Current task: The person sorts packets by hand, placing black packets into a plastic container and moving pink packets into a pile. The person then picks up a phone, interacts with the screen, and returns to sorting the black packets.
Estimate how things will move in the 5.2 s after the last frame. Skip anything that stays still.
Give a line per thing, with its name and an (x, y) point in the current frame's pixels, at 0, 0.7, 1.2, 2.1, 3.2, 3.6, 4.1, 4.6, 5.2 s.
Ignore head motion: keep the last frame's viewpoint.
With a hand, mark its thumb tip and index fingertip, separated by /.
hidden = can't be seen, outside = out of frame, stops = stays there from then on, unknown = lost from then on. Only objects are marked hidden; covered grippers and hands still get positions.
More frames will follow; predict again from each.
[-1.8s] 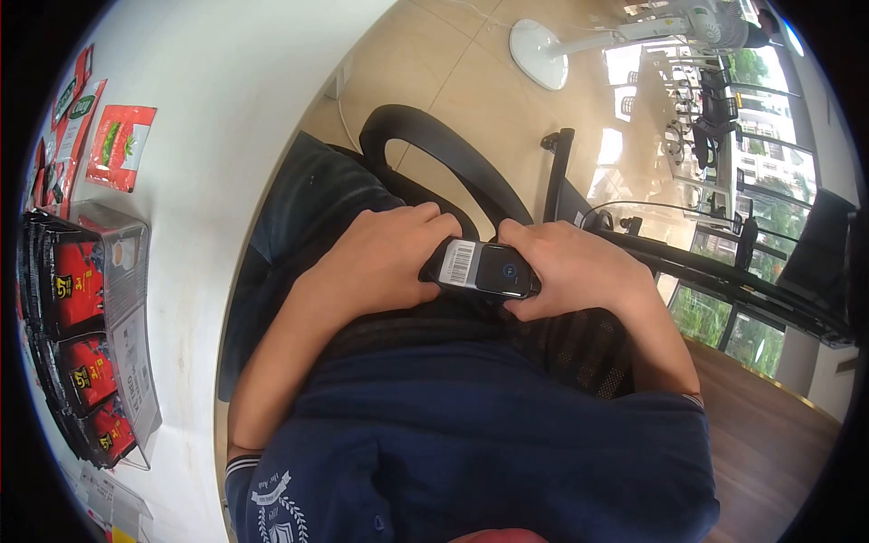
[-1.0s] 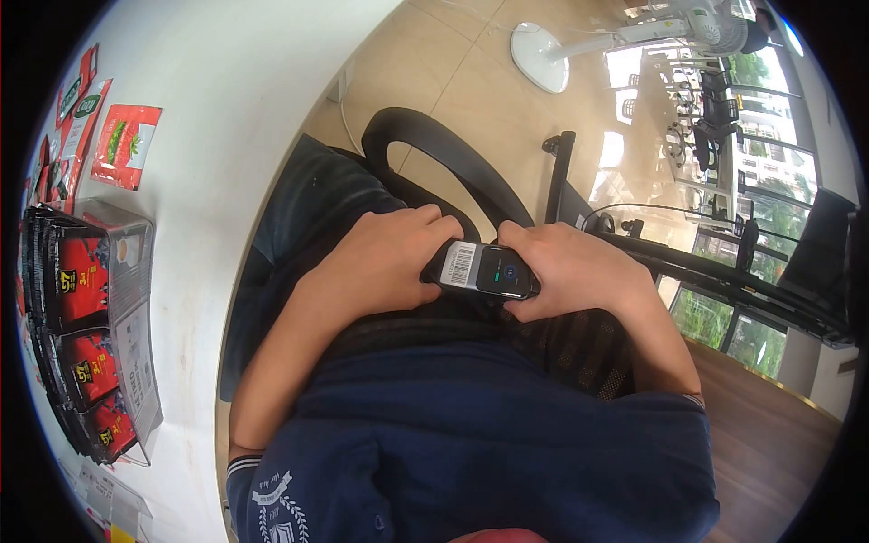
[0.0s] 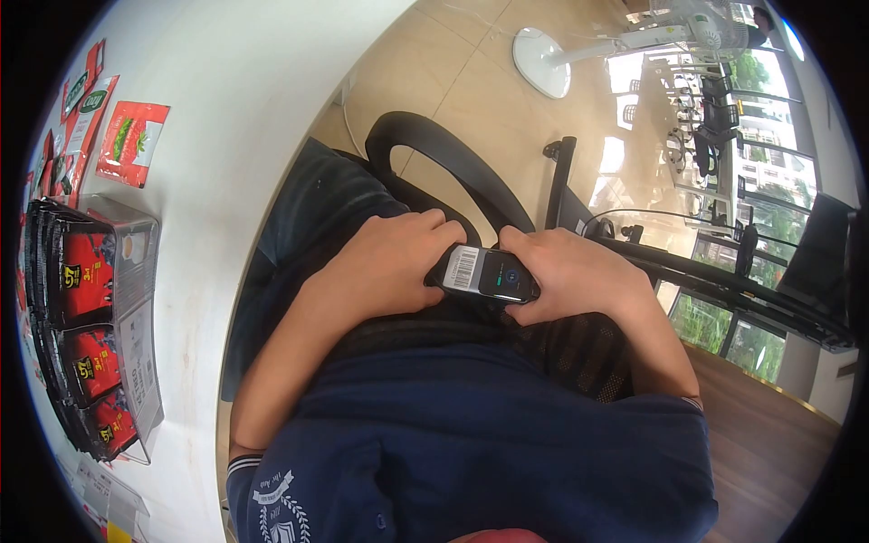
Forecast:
black handheld device with barcode label: (482, 273) (481, 272) (481, 272) (459, 255) (452, 268) (460, 270) (464, 272) hidden hidden
left hand: (433, 289)/(455, 247) (433, 288)/(456, 244) (433, 288)/(457, 243) (418, 256)/(406, 246) (421, 256)/(413, 251) (425, 258)/(417, 252) (399, 301)/(393, 212) (374, 279)/(393, 241) (377, 292)/(386, 253)

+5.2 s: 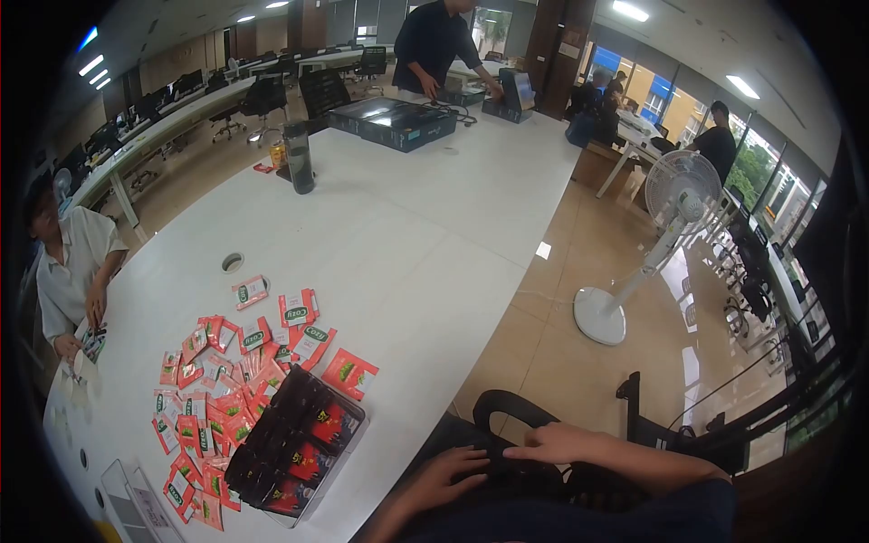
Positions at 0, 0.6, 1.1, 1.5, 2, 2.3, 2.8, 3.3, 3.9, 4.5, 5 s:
left hand: (481, 481)/(487, 463) (441, 488)/(443, 458) (468, 470)/(477, 446) (466, 466)/(473, 442) (470, 464)/(474, 440) (470, 464)/(475, 440) (486, 459)/(491, 441) (486, 459)/(493, 441) (482, 459)/(488, 444) outside/(396, 542) (387, 519)/(395, 506)
right hand: (503, 460)/(533, 456) (503, 428)/(489, 436) (495, 417)/(484, 433) (489, 424)/(481, 435) (479, 436)/(478, 441) (481, 435)/(480, 440) (497, 426)/(494, 437) (485, 434)/(483, 435) (485, 437)/(482, 438) (368, 422)/(372, 414) (369, 429)/(371, 420)

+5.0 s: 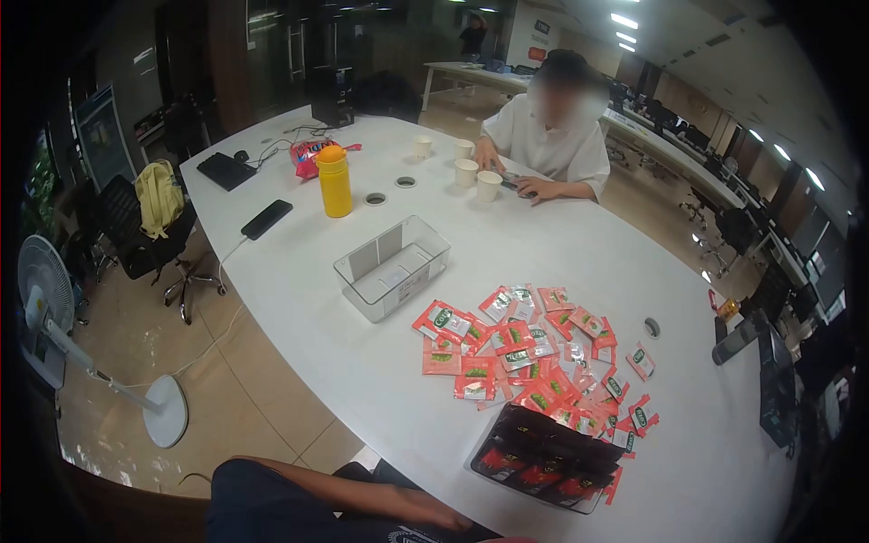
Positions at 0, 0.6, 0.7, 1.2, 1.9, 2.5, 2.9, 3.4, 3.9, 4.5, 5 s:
left hand: (452, 521)/(461, 525) outside outside (485, 527)/(501, 524) (502, 431)/(526, 422) (536, 336)/(536, 329) (518, 327)/(523, 321) (523, 328)/(526, 323) (523, 328)/(527, 324) (524, 333)/(526, 327) (525, 336)/(529, 329)
right hand: (563, 512)/(562, 507) (566, 517)/(565, 512) (567, 520)/(566, 514) outside (697, 423)/(683, 424) (671, 423)/(669, 420) (671, 425)/(670, 421) (665, 430)/(663, 428) (643, 447)/(652, 425) (641, 451)/(642, 432) (637, 452)/(640, 434)

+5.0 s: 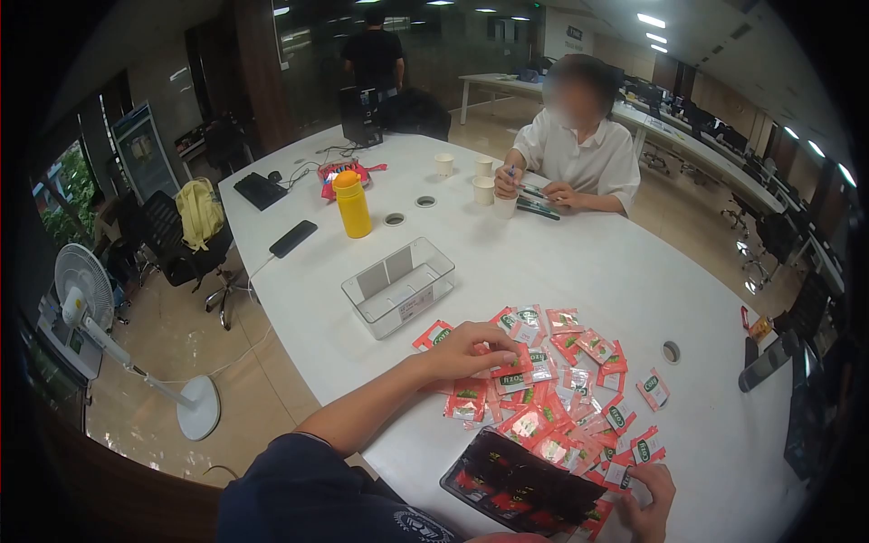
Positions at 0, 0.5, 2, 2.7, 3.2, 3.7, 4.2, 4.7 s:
clear plastic container of black coffee packets: (520, 486) (520, 486) (520, 486) (523, 488) (523, 487) (524, 487) (522, 494) (608, 512)
left hand: (510, 361)/(518, 354) (512, 364)/(518, 358) (509, 373)/(518, 362) (426, 502)/(469, 406) (442, 501)/(498, 425) (444, 501)/(495, 435) (440, 505)/(496, 434) (480, 502)/(553, 413)
right hand: (624, 491)/(632, 472) (624, 487)/(631, 474) (614, 495)/(627, 473) outside/(608, 467) outside/(607, 480) outside/(606, 477) outside/(599, 481) outside/(684, 523)

